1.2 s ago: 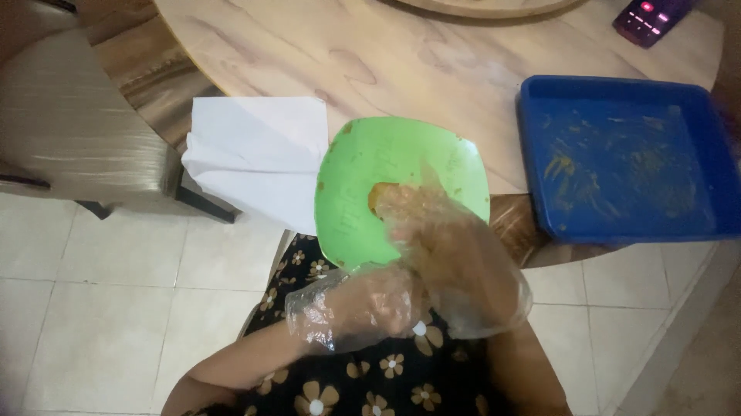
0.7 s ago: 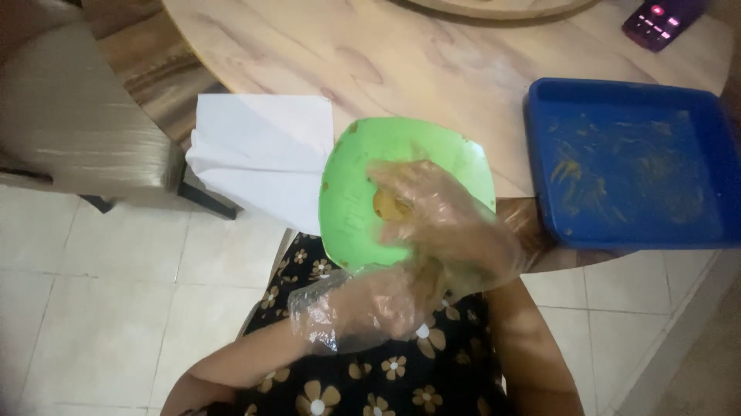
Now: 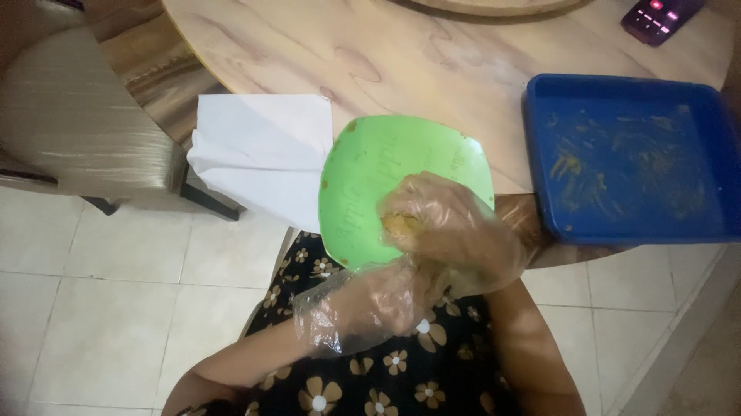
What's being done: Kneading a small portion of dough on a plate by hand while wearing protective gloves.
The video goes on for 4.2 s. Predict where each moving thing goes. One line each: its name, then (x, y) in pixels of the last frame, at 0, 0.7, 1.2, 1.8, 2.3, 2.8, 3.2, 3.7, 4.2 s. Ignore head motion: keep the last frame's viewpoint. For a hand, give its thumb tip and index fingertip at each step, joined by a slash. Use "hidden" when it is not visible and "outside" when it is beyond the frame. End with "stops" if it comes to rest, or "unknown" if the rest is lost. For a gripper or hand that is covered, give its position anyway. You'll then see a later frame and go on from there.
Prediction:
orange-brown lump of dough: (403, 225) (389, 208) (393, 212) (396, 207) (400, 214) (421, 211) (411, 214) stops
left hand: (427, 276)/(425, 271) (414, 318)/(400, 307) (426, 303)/(423, 293) (425, 323)/(416, 326) (421, 319)/(415, 307) (419, 334)/(403, 317) (430, 325)/(438, 321) (434, 321)/(424, 311) (455, 306)/(456, 315)
right hand: (397, 238)/(392, 237) (390, 239)/(388, 212) (414, 201)/(419, 218) (413, 191)/(407, 176) (397, 224)/(374, 222) (427, 194)/(407, 188) (419, 214)/(402, 201) (453, 198)/(487, 135) (475, 190)/(467, 136)

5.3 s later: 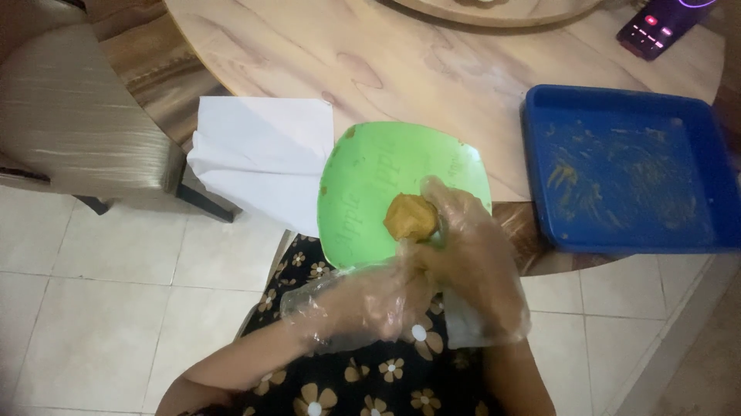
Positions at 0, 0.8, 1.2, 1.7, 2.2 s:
orange-brown lump of dough: (412, 218) (398, 224) (404, 231) (399, 201) (400, 209)
left hand: (409, 310)/(409, 302) (404, 316)/(391, 314) (443, 301)/(434, 299) (401, 318)/(392, 316) (419, 307)/(422, 317)
right hand: (414, 252)/(424, 213) (401, 281)/(391, 252) (392, 232)/(397, 203) (397, 238)/(397, 178) (428, 205)/(408, 198)

